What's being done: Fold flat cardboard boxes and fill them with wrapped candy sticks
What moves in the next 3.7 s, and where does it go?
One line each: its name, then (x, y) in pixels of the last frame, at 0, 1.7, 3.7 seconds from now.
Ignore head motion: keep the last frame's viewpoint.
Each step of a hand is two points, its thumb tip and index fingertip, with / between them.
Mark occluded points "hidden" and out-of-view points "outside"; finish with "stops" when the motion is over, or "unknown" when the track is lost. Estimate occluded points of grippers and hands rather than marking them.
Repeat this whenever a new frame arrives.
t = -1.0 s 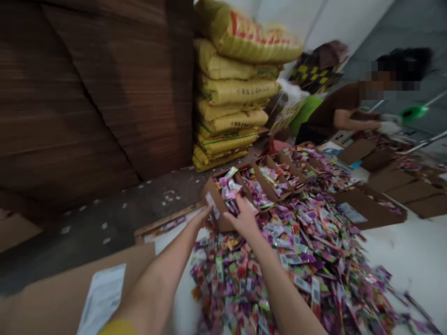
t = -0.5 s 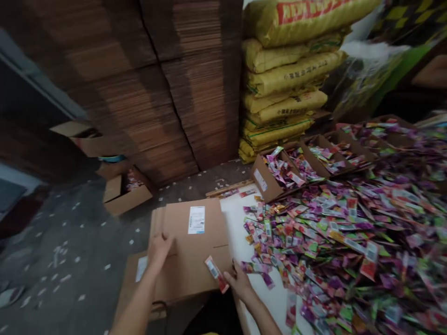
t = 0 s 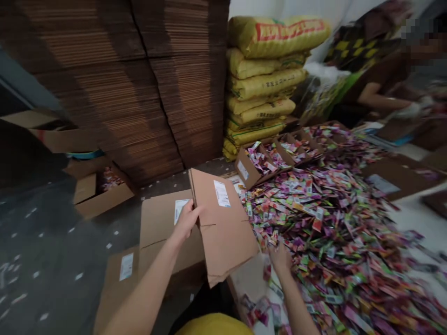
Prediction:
foldable brown cardboard box with white label: (222, 223) (263, 214) (282, 315)
right hand: (271, 240)/(277, 238) (283, 247)/(282, 233) outside/(347, 320)

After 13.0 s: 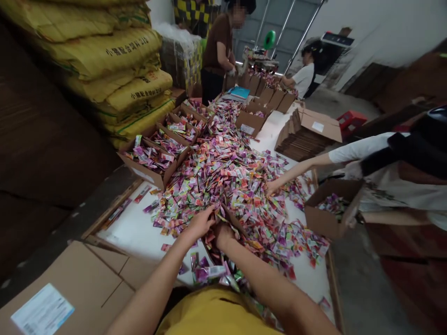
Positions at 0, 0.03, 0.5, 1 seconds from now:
left hand: (213, 221)/(215, 207) (213, 221)/(215, 208) (206, 242)/(198, 241) (194, 242)/(191, 245)
right hand: (207, 237)/(206, 229) (207, 237)/(206, 229) (252, 279)/(249, 250) (221, 246)/(215, 240)

